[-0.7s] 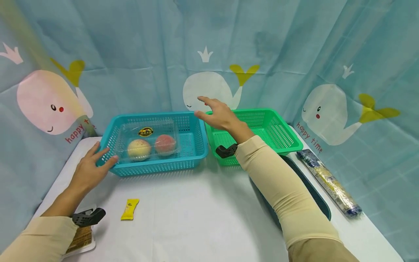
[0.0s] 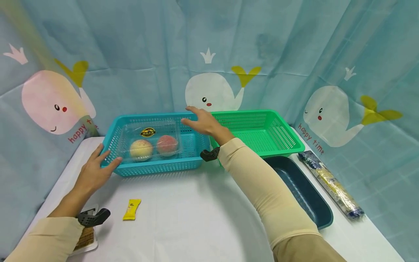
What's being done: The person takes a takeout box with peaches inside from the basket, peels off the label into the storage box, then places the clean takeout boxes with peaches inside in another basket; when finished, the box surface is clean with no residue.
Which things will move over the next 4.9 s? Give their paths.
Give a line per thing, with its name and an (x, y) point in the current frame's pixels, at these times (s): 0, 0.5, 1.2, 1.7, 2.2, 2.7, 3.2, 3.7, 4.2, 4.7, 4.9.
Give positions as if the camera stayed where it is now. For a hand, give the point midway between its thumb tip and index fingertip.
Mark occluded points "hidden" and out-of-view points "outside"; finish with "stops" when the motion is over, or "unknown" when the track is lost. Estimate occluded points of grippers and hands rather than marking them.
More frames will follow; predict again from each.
clear plastic takeout box with two peaches: (150, 141) (150, 141) (150, 141) (148, 139) (152, 132) (155, 130) (164, 147) (183, 170) (195, 190) (202, 203) (202, 205)
round black and gold label sticker: (148, 132) (148, 132) (148, 132) (146, 131) (152, 120) (156, 118) (165, 134) (183, 156) (195, 177) (201, 190) (201, 192)
right hand: (179, 114) (172, 122) (162, 130) (161, 127) (169, 117) (179, 116) (194, 134) (214, 157) (225, 178) (229, 191) (228, 192)

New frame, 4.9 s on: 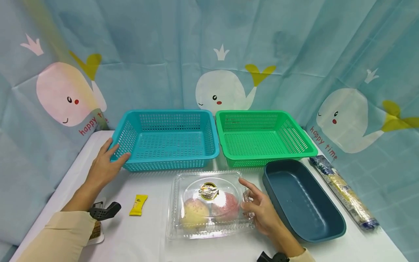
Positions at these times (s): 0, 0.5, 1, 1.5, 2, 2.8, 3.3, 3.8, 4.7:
left hand: (115, 148) (118, 143) (135, 158) (152, 178) (167, 187) (180, 199) stops
right hand: (236, 194) (236, 195) (237, 195) (238, 195) (239, 195) (239, 192) (238, 174) (213, 173) (201, 185)

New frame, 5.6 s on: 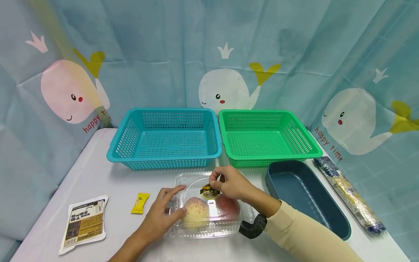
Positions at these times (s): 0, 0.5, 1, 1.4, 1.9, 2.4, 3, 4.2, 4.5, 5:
round black and gold label sticker: (211, 191) (219, 181) (240, 177) (267, 176) (280, 179) (286, 187) (287, 193) stops
right hand: (208, 187) (214, 177) (236, 172) (263, 172) (280, 178) (285, 186) (287, 193) (284, 194) (282, 193) (292, 178)

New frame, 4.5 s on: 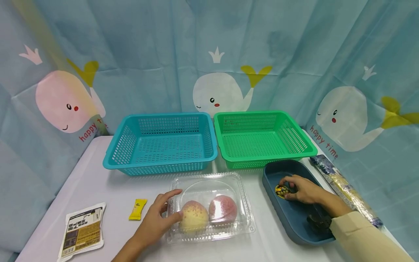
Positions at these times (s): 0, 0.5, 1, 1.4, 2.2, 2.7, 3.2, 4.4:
clear plastic takeout box with two peaches: (209, 206) (209, 206) (208, 207) (208, 206) (209, 193) (227, 162) (249, 136) (263, 138)
left hand: (177, 203) (177, 204) (177, 205) (176, 204) (172, 190) (188, 157) (215, 128) (242, 128)
right hand: (279, 193) (287, 177) (302, 145) (303, 146) (301, 150) stops

